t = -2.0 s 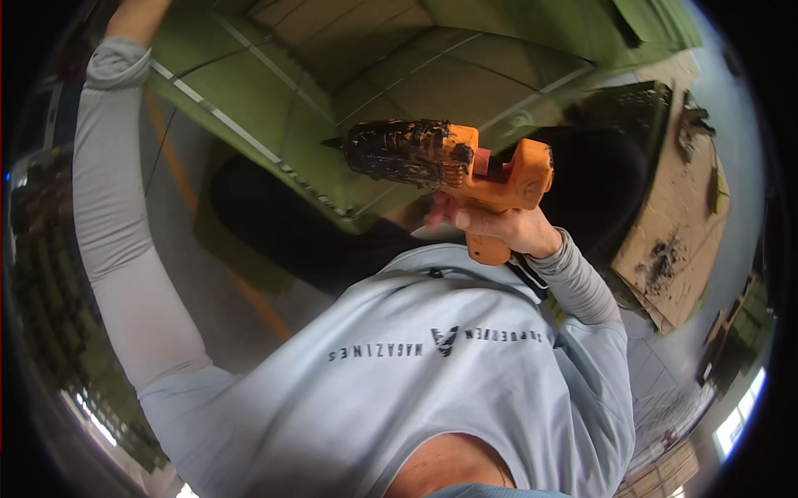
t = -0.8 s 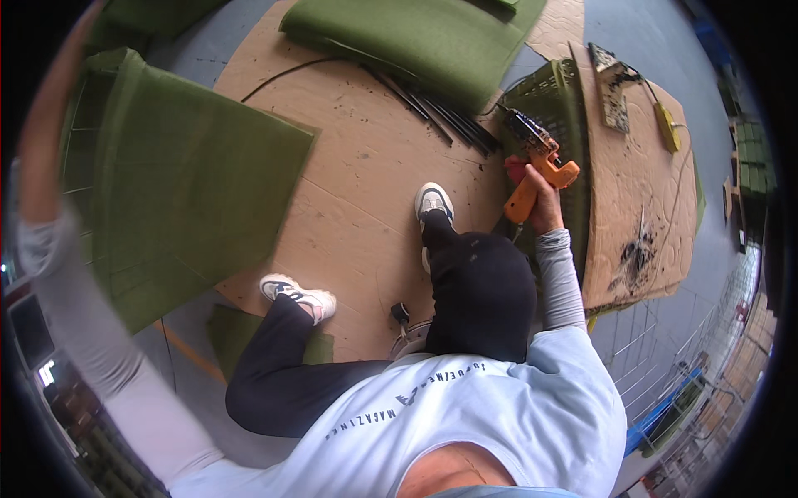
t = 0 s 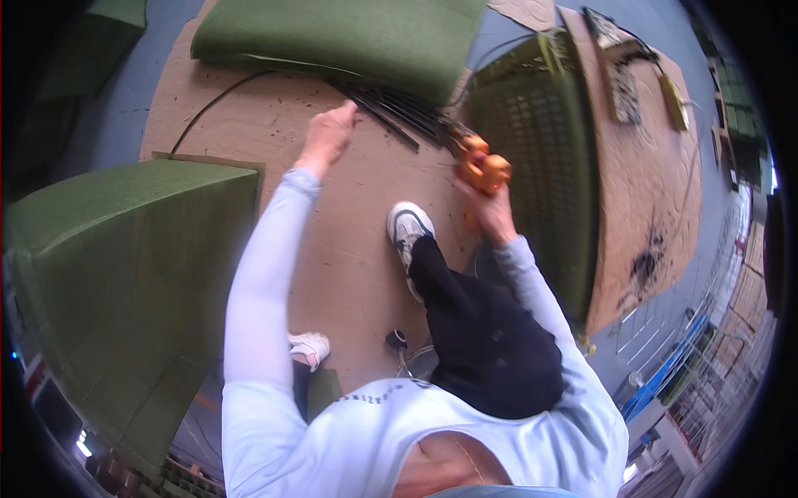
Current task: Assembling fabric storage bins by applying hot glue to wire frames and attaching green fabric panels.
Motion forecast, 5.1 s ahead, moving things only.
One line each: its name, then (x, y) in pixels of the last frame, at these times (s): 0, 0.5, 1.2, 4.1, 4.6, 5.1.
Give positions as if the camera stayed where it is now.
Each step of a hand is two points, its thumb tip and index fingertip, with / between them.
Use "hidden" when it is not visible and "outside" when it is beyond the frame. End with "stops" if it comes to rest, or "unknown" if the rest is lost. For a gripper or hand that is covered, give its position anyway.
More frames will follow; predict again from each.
orange hot glue gun: (474, 159) (443, 140) (486, 130) (383, 463) (379, 465) (372, 474)
green fabric bin with wire frame: (131, 293) (131, 293) (131, 293) hidden (278, 433) (277, 442)
long black glue stick: hidden (379, 364) (637, 172) (495, 460) (495, 459) (490, 468)
left hand: (360, 117)/(353, 116) (444, 268)/(453, 284) (143, 400)/(162, 371) unknown
right hand: (457, 181)/(465, 163) (442, 165)/(461, 152) (470, 164)/(472, 144) (394, 478)/(380, 466) (392, 482)/(376, 466) (385, 489)/(373, 476)

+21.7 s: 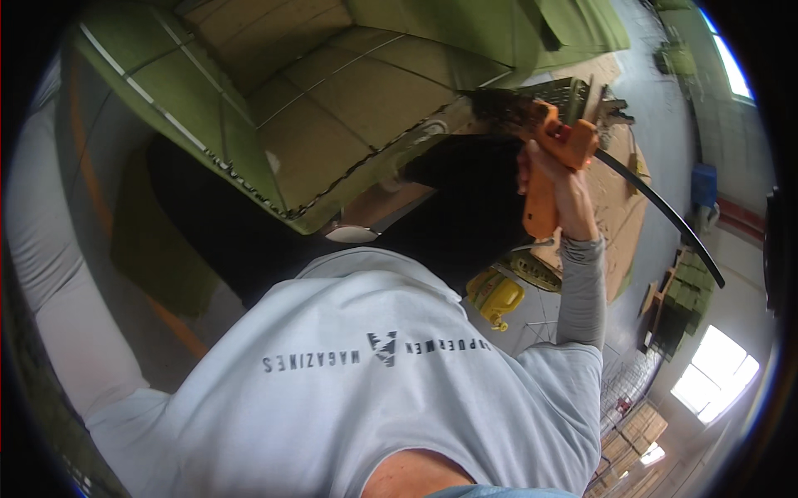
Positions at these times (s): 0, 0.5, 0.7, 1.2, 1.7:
orange hot glue gun: (539, 134) (536, 147) (524, 141) (463, 61) outside
green fabric bin with wire frame: hidden hidden hidden (297, 37) (294, 21)
long black glue stick: (665, 207) (650, 223) (641, 222) (610, 213) outside
right hand: (534, 143)/(527, 142) (530, 156)/(521, 150) (525, 159)/(506, 147) (432, 91)/(441, 76) (351, 15)/(374, 7)

